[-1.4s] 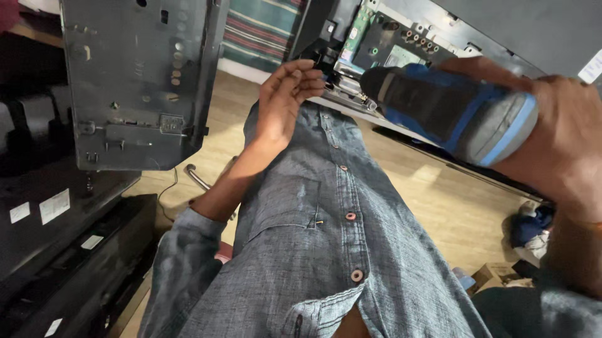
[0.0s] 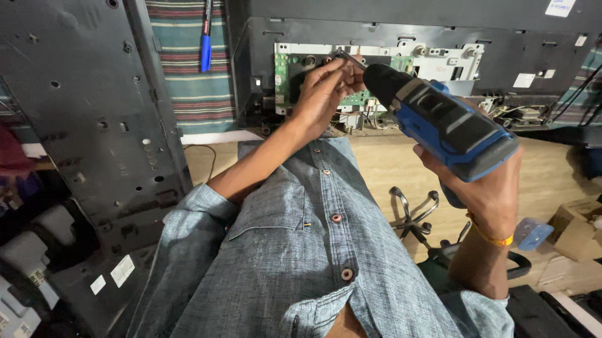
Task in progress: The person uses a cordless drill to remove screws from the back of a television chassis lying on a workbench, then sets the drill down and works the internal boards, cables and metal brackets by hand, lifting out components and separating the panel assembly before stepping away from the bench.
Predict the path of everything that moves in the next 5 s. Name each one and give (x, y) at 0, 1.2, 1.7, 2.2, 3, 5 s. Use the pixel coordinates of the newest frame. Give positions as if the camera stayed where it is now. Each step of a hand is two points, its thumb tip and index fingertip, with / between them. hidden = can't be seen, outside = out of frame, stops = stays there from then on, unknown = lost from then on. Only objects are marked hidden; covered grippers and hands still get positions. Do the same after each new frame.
blue and black cordless drill: (444, 127) (450, 52) (452, 95) (537, 204) (562, 163) (546, 46)
left hand: (343, 66)/(359, 63) (347, 74)/(364, 73) (339, 84)/(353, 78) (375, 71)/(387, 86) (427, 81)/(435, 88) (406, 79)/(427, 76)
right hand: (417, 152)/(443, 106) (445, 92)/(474, 21) (440, 125)/(462, 69) (468, 220)/(487, 211) (492, 180)/(513, 171) (568, 54)/(574, 38)

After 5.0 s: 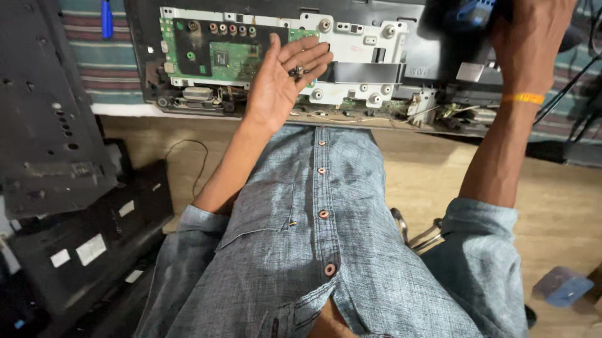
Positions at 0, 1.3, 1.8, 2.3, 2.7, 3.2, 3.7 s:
blue and black cordless drill: (475, 17) (483, 5) stops
green circuit board on metal bracket: (277, 54) (277, 54) (277, 54) (277, 54) (269, 60) (273, 52) (300, 48)
flat ribbon cable with blue tip: (362, 72) (477, 72) (456, 70) (408, 98) (332, 74) (332, 74) (429, 76)
right hand: (515, 31)/(515, 8) (555, 54)/(488, 64) (523, 53)/(463, 67) (487, 80)/(426, 72) (401, 102)/(394, 71) (358, 99)/(372, 56) (386, 67)/(411, 65)

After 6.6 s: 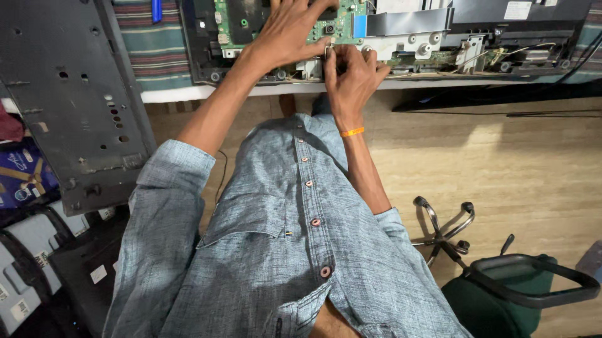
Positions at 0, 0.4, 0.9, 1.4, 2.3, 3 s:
right hand: (329, 54)/(335, 54) (329, 62)/(335, 61) (328, 61)/(333, 61) (328, 63)/(335, 62) (328, 62)/(335, 61) (321, 63)/(336, 59)

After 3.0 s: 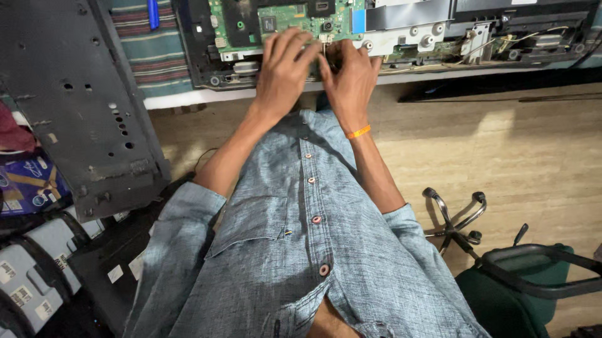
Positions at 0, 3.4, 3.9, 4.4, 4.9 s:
green circuit board on metal bracket: (329, 21) hidden (334, 13) (321, 0) (313, 31)
flat ribbon cable with blue tip: (403, 16) (392, 22) (462, 13) (493, 4) (498, 2)
right hand: (319, 58)/(333, 53) (363, 55)/(370, 45) (426, 41)/(449, 23) (494, 12)/outside (480, 17)/outside

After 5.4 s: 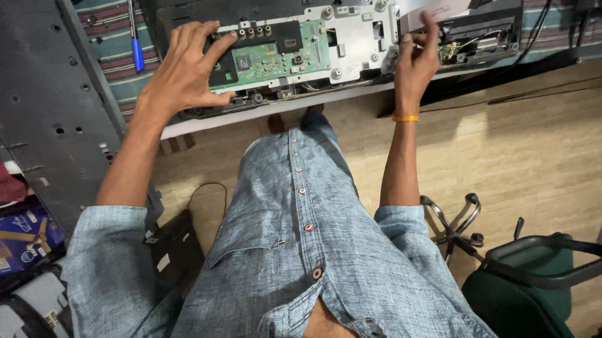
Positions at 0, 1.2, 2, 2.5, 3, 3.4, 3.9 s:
green circuit board on metal bracket: (296, 49) (293, 54) (295, 49) (299, 50) (293, 34) (308, 32) (311, 8)
flat ribbon cable with blue tip: (437, 11) (365, 18) (365, 18) (381, 10) (461, 13) (486, 1) (474, 8)
left hand: (228, 95)/(231, 38) (322, 60)/(327, 28) (316, 54)/(328, 32) (311, 90)/(315, 15) (319, 74)/outside (324, 69)/(322, 1) (303, 31)/outside
right hand: (409, 33)/(428, 7) (330, 42)/(332, 28) (332, 40)/(334, 36) (349, 30)/(362, 4) outside outside outside

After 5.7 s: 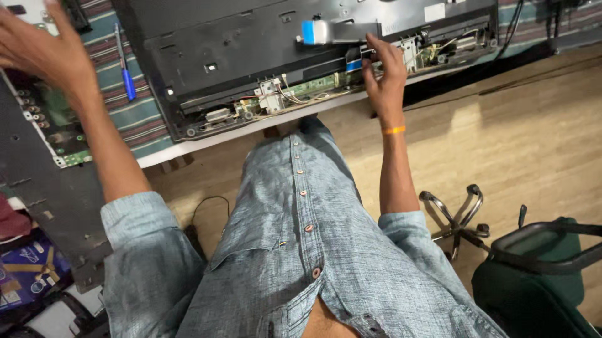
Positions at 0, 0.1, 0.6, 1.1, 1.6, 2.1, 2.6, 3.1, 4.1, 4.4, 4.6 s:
blue and black cordless drill: outside outside outside outside outside outside outside outside (203, 99) (169, 102) (164, 100)
flat ribbon cable with blue tip: (340, 33) (387, 18) (404, 27) (418, 21) outside (349, 40) stops
right hand: (367, 62)/(368, 38) (376, 57)/(380, 28) (386, 50)/(396, 26) (396, 49)/(394, 35) (408, 30)/(403, 17) outside unknown

